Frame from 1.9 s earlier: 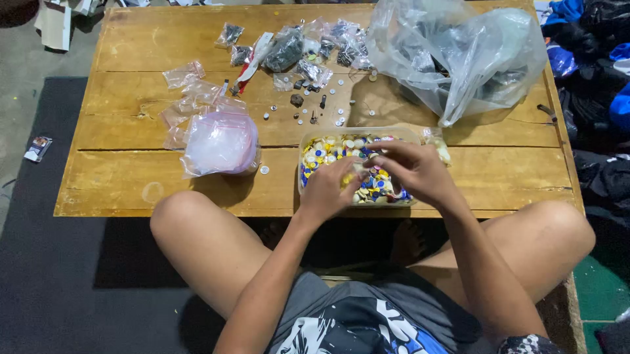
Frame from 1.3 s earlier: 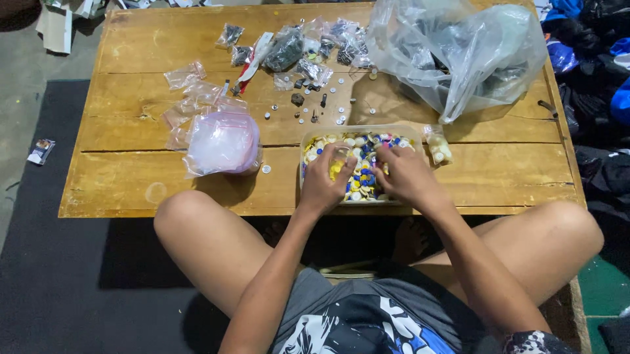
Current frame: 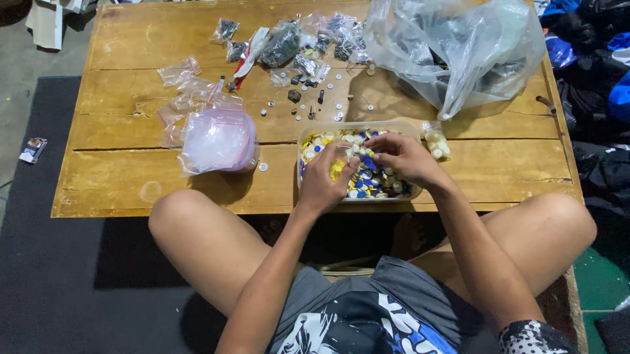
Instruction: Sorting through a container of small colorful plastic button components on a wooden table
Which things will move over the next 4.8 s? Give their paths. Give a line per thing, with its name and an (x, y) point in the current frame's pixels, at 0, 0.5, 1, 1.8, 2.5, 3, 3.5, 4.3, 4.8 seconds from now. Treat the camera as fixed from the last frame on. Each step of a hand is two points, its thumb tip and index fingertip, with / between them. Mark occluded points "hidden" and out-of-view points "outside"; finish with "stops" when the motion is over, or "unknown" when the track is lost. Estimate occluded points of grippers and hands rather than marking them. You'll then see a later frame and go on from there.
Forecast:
small clear zip bag of yellow buttons: (341, 163) (340, 163) (341, 165) (341, 165) (341, 164) (342, 165) (342, 165) (345, 167) (355, 170)
left hand: (358, 159)/(352, 145) (359, 159)/(351, 145) (359, 158)/(352, 145) (358, 161)/(353, 147) (360, 162)/(353, 147) (360, 160)/(353, 147) (360, 161)/(354, 147) (366, 173)/(356, 151) (361, 182)/(359, 151)
right hand: (375, 158)/(366, 142) (372, 154)/(363, 144) (376, 158)/(367, 150) (372, 158)/(369, 146) (368, 164)/(367, 154) (372, 165)/(373, 157) (377, 160)/(378, 153) (373, 144)/(370, 137) (369, 156)/(360, 151)

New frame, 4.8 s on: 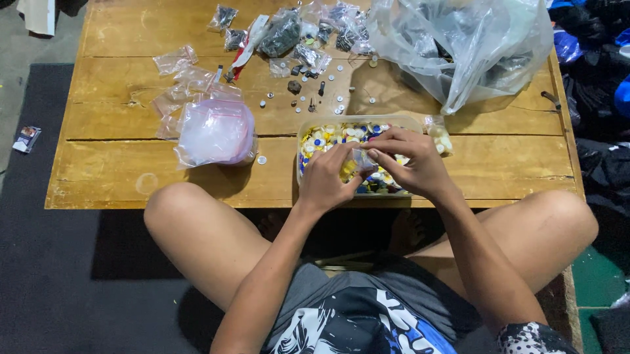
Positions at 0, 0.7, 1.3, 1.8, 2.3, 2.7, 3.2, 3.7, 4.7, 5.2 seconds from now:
small clear zip bag of yellow buttons: (355, 164) (334, 159) (329, 151) (328, 147) (330, 149) (330, 150) (331, 151) (345, 157) (355, 162) (354, 164)
left hand: (362, 177)/(360, 145) (359, 156)/(342, 146) (346, 156)/(333, 129) (341, 149)/(332, 123) (341, 151)/(335, 125) (343, 152)/(335, 126) (344, 151)/(336, 126) (358, 167)/(352, 137) (363, 175)/(359, 143) (364, 174)/(360, 143)
right hand: (371, 151)/(361, 145) (361, 171)/(353, 151) (383, 150)/(370, 141) (359, 172)/(353, 150) (359, 165)/(356, 153) (368, 155)/(361, 139) (364, 153)/(361, 141) (375, 141)/(372, 133) (375, 148)/(366, 140) (379, 140)/(370, 140)

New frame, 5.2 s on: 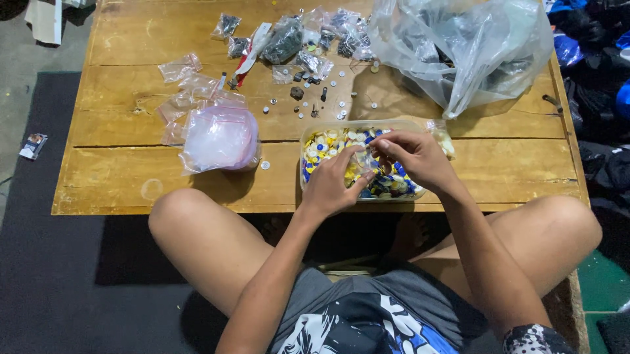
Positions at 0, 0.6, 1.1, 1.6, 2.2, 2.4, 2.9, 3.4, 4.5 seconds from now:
small clear zip bag of yellow buttons: (358, 167) (350, 160) (356, 166) (356, 165) (357, 166) (357, 166) (347, 161) (331, 152) (335, 148)
left hand: (369, 177)/(364, 147) (364, 167)/(357, 143) (368, 177)/(362, 147) (362, 179)/(359, 149) (368, 176)/(361, 149) (371, 179)/(362, 149) (365, 161)/(356, 150) (340, 165)/(331, 129) (340, 158)/(334, 129)
right hand: (383, 144)/(374, 143) (386, 154)/(377, 144) (377, 146)/(372, 132) (371, 143)/(372, 128) (377, 144)/(377, 129) (376, 147)/(376, 130) (390, 139)/(383, 130) (356, 185)/(347, 151) (387, 157)/(380, 145)

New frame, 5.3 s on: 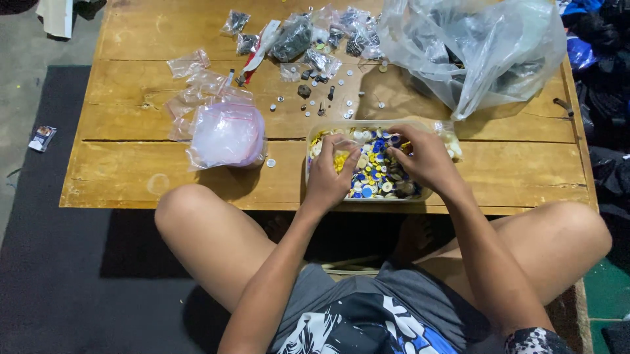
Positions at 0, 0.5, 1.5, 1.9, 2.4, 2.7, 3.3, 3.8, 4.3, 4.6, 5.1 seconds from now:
small clear zip bag of yellow buttons: (342, 156) (343, 158) (344, 158) (345, 158) (344, 159) (345, 160) (361, 164) (360, 168) (361, 166) (360, 165) (345, 158)
left hand: (358, 150)/(350, 140) (364, 153)/(352, 139) (363, 153)/(353, 140) (363, 153)/(354, 140) (364, 153)/(354, 140) (365, 155)/(355, 142) (373, 171)/(367, 154) (374, 174)/(371, 156) (372, 176)/(370, 154) (374, 171)/(364, 163) (361, 152)/(360, 144)
right hand: (391, 150)/(386, 129) (377, 169)/(372, 157) (382, 160)/(374, 148) (394, 144)/(383, 136) (385, 152)/(381, 140) (387, 147)/(382, 136) (386, 154)/(381, 141) (374, 155)/(367, 145) (370, 149)/(368, 139) (369, 142)/(363, 131) (382, 154)/(374, 146)

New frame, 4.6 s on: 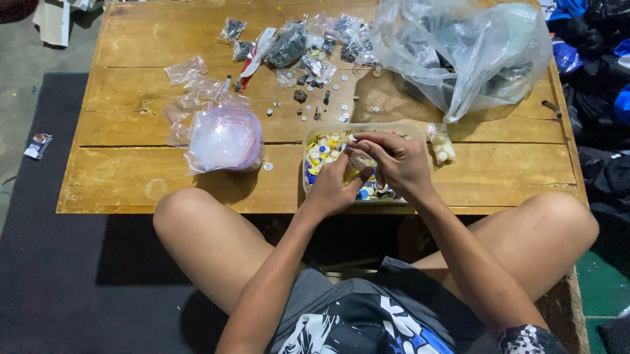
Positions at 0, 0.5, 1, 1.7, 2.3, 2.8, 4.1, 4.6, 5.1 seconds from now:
small clear zip bag of yellow buttons: (355, 167) (341, 160) (339, 162) (343, 164) (355, 169) (356, 169) (343, 157) (318, 157) (322, 155)
left hand: (369, 172)/(359, 164) (356, 153)/(355, 146) (359, 157)/(349, 143) (360, 161)/(354, 144) (360, 177)/(363, 158) (366, 178)/(367, 158) (362, 162)/(353, 149) (337, 153)/(323, 144) (336, 148)/(330, 138)
right hand: (363, 144)/(358, 133) (377, 156)/(369, 148) (370, 165)/(364, 158) (374, 156)/(369, 145) (365, 158)/(358, 148) (371, 156)/(367, 150) (376, 143)/(370, 139) (355, 180)/(349, 170) (377, 154)/(364, 148)

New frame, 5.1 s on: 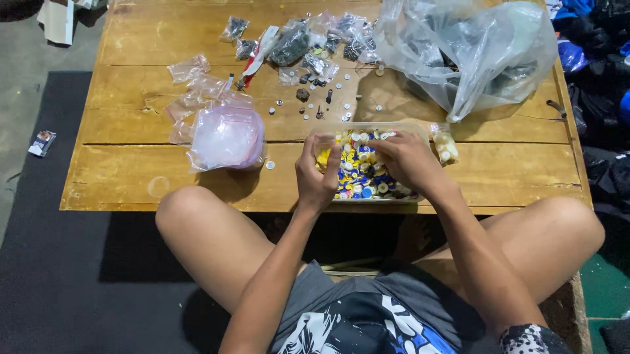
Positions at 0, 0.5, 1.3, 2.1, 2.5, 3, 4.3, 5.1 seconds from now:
small clear zip bag of yellow buttons: (325, 153) (328, 154) (329, 154) (339, 161) (356, 169) (357, 169) (337, 156) (343, 159)
left hand: (339, 146)/(333, 137) (343, 148)/(338, 137) (345, 150)/(339, 138) (360, 155)/(351, 142) (372, 170)/(363, 154) (373, 174)/(362, 157) (355, 150)/(345, 145) (361, 154)/(350, 146)
right hand: (380, 153)/(367, 147) (369, 156)/(362, 147) (351, 160)/(347, 152) (379, 153)/(368, 142) (383, 148)/(376, 136) (374, 155)/(368, 141) (362, 173)/(355, 169) (385, 136)/(374, 137)

